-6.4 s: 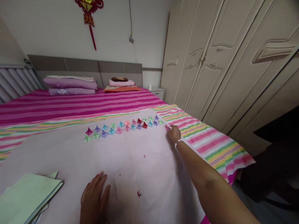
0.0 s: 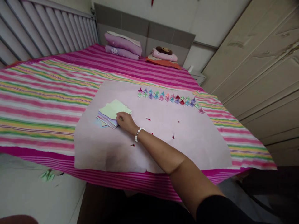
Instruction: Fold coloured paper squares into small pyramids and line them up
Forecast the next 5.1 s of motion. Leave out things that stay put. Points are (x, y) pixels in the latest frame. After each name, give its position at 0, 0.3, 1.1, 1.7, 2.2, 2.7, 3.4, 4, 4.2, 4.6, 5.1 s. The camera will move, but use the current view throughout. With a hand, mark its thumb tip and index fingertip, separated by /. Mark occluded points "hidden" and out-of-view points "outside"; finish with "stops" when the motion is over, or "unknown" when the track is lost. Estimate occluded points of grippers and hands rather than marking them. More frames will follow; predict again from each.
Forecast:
light green paper square: (114, 110) (114, 110) (114, 110) (115, 110) (116, 108) (148, 126) (166, 149) (178, 148) (189, 154) (177, 155) (173, 148)

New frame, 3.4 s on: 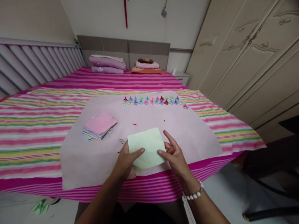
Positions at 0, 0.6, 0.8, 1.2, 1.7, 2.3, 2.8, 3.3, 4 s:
light green paper square: (147, 148) (155, 144) (164, 148) (153, 151) (149, 146) (151, 152) (154, 150) (155, 153) (151, 157)
left hand: (145, 148)/(138, 137) (140, 151)/(132, 140) (145, 149)/(152, 157) (149, 149)/(151, 146) (151, 154)/(151, 147) (153, 157)/(149, 148) (151, 157)/(147, 144) (152, 155)/(151, 155) (147, 152)/(147, 159)
right hand: (159, 151)/(164, 131) (167, 152)/(164, 151) (170, 158)/(163, 157) (164, 166)/(156, 165) (158, 159)/(157, 159) (154, 156)/(155, 150) (156, 150)/(154, 147) (152, 153)/(156, 139) (158, 146)/(155, 151)

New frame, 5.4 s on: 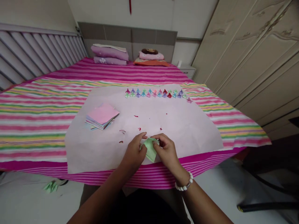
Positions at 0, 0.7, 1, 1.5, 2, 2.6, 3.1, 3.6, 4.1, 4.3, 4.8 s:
light green paper square: (150, 149) (153, 138) (152, 139) (153, 140) (152, 141) (151, 143) (151, 140) (150, 140) (151, 141) (151, 140) (149, 139)
left hand: (145, 146)/(147, 134) (144, 135)/(149, 139) (149, 144)/(143, 130) (148, 145)/(149, 140) (148, 145)/(147, 145) (148, 145)/(145, 145) (148, 144)/(146, 140) (147, 143)/(142, 141) (146, 143)/(149, 141) (144, 145)/(150, 142) (149, 143)/(149, 140)
right hand: (154, 142)/(150, 140) (154, 143)/(155, 139) (154, 141)/(156, 142) (153, 143)/(153, 141) (155, 144)/(157, 130) (154, 145)/(152, 139) (155, 142)/(154, 140) (153, 143)/(148, 139) (154, 143)/(151, 139) (156, 143)/(152, 138) (152, 142)/(152, 137)

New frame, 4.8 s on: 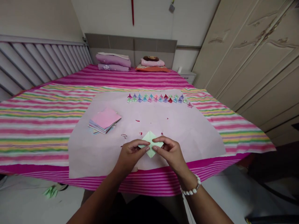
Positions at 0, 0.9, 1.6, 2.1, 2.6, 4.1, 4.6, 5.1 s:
light green paper square: (150, 144) (151, 148) (152, 151) (149, 157) (151, 148) (151, 144) (154, 147) (153, 147)
left hand: (150, 148)/(150, 144) (150, 150)/(152, 144) (150, 148)/(153, 150) (149, 149)/(147, 151) (150, 151)/(148, 147) (154, 148)/(152, 140) (151, 147)/(151, 148) (151, 146)/(147, 145)
right hand: (153, 147)/(153, 141) (152, 148)/(152, 148) (152, 153)/(153, 146) (149, 153)/(152, 155) (152, 146)/(154, 148) (154, 146)/(149, 145) (157, 145)/(153, 141) (155, 147)/(150, 140)

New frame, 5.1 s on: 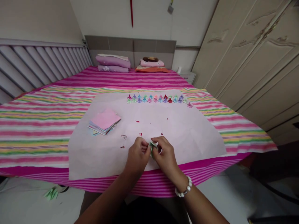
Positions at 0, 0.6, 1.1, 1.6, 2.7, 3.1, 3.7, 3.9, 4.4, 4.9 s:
left hand: (151, 147)/(147, 146) (153, 153)/(157, 145) (149, 144)/(148, 143) (153, 142)/(148, 150) (151, 145)/(147, 138) (149, 148)/(145, 144) (152, 150)/(151, 148) (148, 149)/(150, 147) (151, 150)/(148, 150) (150, 148)/(149, 146)
right hand: (155, 147)/(150, 141) (157, 144)/(156, 143) (150, 148)/(152, 151) (148, 151)/(149, 158) (153, 149)/(154, 139) (153, 148)/(154, 140) (153, 150)/(155, 148) (155, 149)/(155, 147) (154, 149)/(154, 148) (153, 149)/(155, 142)

